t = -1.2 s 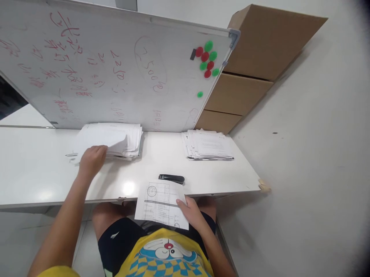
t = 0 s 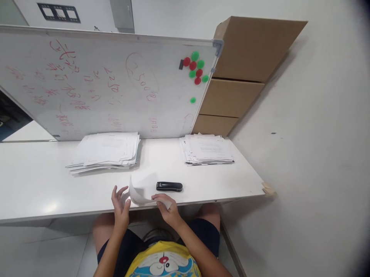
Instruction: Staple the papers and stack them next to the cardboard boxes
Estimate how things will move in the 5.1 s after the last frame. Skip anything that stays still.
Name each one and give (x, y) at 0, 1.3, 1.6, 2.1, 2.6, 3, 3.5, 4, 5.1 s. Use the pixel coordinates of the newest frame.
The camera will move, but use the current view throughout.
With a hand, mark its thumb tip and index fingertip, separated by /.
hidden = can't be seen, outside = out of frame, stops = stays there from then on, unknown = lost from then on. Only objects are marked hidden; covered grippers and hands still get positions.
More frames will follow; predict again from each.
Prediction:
paper set with sparse text: (147, 199) (206, 198) (207, 199) (207, 194) (205, 190) (206, 191) (203, 189) (204, 191) (214, 155)
left hand: (129, 197)/(116, 185) (169, 192)/(172, 182) (175, 182)/(176, 175) (172, 180)/(175, 173) (175, 181)/(176, 173) (174, 182)/(177, 174) (175, 183)/(178, 175) (174, 183)/(178, 176) (157, 170)/(159, 161)
right hand: (158, 204)/(153, 201) (218, 199)/(217, 198) (216, 192)/(214, 192) (211, 181)/(211, 187) (212, 182)/(210, 184) (214, 184)/(212, 185) (213, 184)/(210, 184) (215, 188)/(212, 187) (225, 149)/(225, 149)

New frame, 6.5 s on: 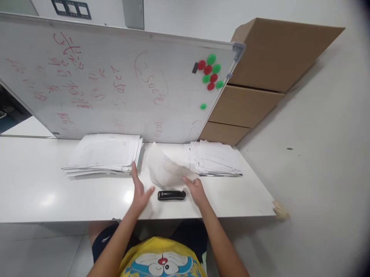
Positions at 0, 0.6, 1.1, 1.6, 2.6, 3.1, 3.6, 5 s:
black stapler: (172, 195) (172, 195) (177, 192) (177, 190) (178, 189) (176, 195) (173, 195) (173, 195)
paper set with faint table: (171, 171) (177, 165) (213, 205) (212, 202) (206, 200) (215, 158) stops
left hand: (155, 183)/(138, 166) (164, 172)/(165, 170) (180, 196)/(180, 188) (180, 193)/(180, 185) (179, 194)/(185, 186) (176, 194)/(181, 187) (124, 166)/(118, 156) (120, 166)/(123, 158)
right hand: (182, 175)/(180, 172) (189, 169)/(188, 166) (230, 208)/(226, 208) (230, 205)/(224, 203) (221, 200)/(216, 200) (231, 157)/(232, 151) (220, 194)/(231, 187) (181, 201)/(188, 184)

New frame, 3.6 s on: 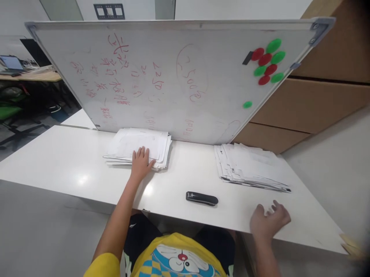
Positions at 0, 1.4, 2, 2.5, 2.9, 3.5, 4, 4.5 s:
paper set with short paragraphs: hidden (197, 200) (197, 194) (186, 199) (191, 217) (222, 224) (245, 217) (249, 220)
left hand: (153, 159)/(148, 149) (150, 159)/(153, 152) (199, 220)/(208, 203) (166, 200)/(157, 176) (177, 202)/(171, 201) (191, 217)/(190, 218) (207, 199)/(209, 191) (207, 197)/(205, 191)
right hand: (259, 207)/(275, 201) (213, 205)/(220, 188) (214, 203)/(208, 193) (204, 205)/(200, 202) (213, 209)/(210, 204) (243, 226)/(238, 227) (272, 232)/(266, 224) (277, 237)/(268, 229)

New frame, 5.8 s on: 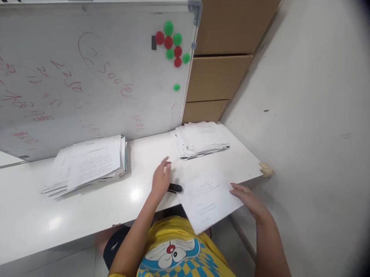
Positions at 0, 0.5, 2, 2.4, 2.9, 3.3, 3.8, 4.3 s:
paper set with short paragraphs: (208, 200) (207, 137) (202, 138) stops
paper set with stamped form: hidden hidden (178, 193) (170, 197) (152, 201) (146, 206) (208, 195) (213, 195)
left hand: (166, 165)/(166, 158) (106, 177)/(98, 171) (95, 171)/(99, 164) (164, 210)/(174, 195) (135, 204)/(111, 190) (126, 214)/(132, 211) (179, 192)/(178, 186) (182, 186)/(175, 181)
right hand: (230, 190)/(227, 187) (221, 138)/(220, 136) (194, 191)/(198, 180) (195, 193)/(192, 185) (171, 199)/(169, 194) (169, 204)/(166, 200) (225, 192)/(225, 189) (226, 189)/(226, 186)

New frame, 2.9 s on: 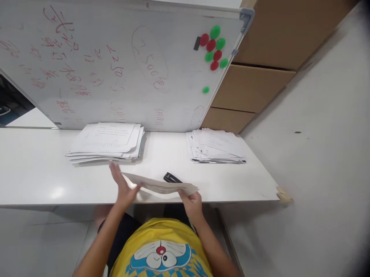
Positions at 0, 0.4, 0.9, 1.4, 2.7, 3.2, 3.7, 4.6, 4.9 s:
black stapler: (173, 179) (173, 179) (181, 182) (183, 179) (170, 186) (163, 191) stops
paper set with stamped form: (159, 186) (150, 191) (214, 202) (219, 205) (225, 145) stops
paper set with mixed-size sheets: (109, 138) (109, 138) (109, 138) (109, 138) (109, 138) (109, 138) (112, 143) (109, 150) (118, 161)
left hand: (144, 183)/(127, 164) (134, 190)/(138, 190) (185, 187)/(185, 182) (189, 183)/(183, 177) (168, 189)/(175, 179) (127, 155)/(118, 146) (126, 161)/(126, 155) (123, 167)/(127, 169) (134, 181)/(138, 182)
right hand: (178, 189)/(176, 186) (175, 193)/(173, 189) (233, 201)/(233, 199) (235, 200)/(235, 198) (236, 140)/(239, 142) (178, 132)/(183, 116) (129, 142)/(134, 135) (135, 156)/(136, 152) (146, 165)/(147, 159)

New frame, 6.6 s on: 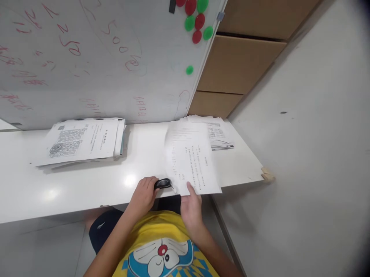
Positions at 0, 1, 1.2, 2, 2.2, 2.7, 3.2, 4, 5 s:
black stapler: (160, 184) (156, 182) (157, 183) (157, 182) (156, 181) (157, 182) (156, 182) (153, 184) (150, 186)
paper set with mixed-size sheets: (191, 158) (189, 168) (188, 167) (188, 169) (189, 169) (189, 167) (211, 172) (202, 131) (205, 133)
left hand: (157, 188)/(160, 181) (155, 186)/(156, 180) (154, 187)/(156, 180) (152, 187)/(162, 178) (152, 187)/(162, 177) (151, 187)/(163, 178) (151, 184)/(158, 175) (147, 175)/(152, 174) (108, 159)/(105, 145)
right hand: (191, 182)/(195, 174) (190, 185)/(195, 176) (190, 187)/(197, 179) (193, 192)/(198, 185) (192, 194)/(198, 186) (192, 192)/(198, 185) (211, 184)/(210, 178) (223, 130)/(220, 127) (179, 181)/(179, 169)

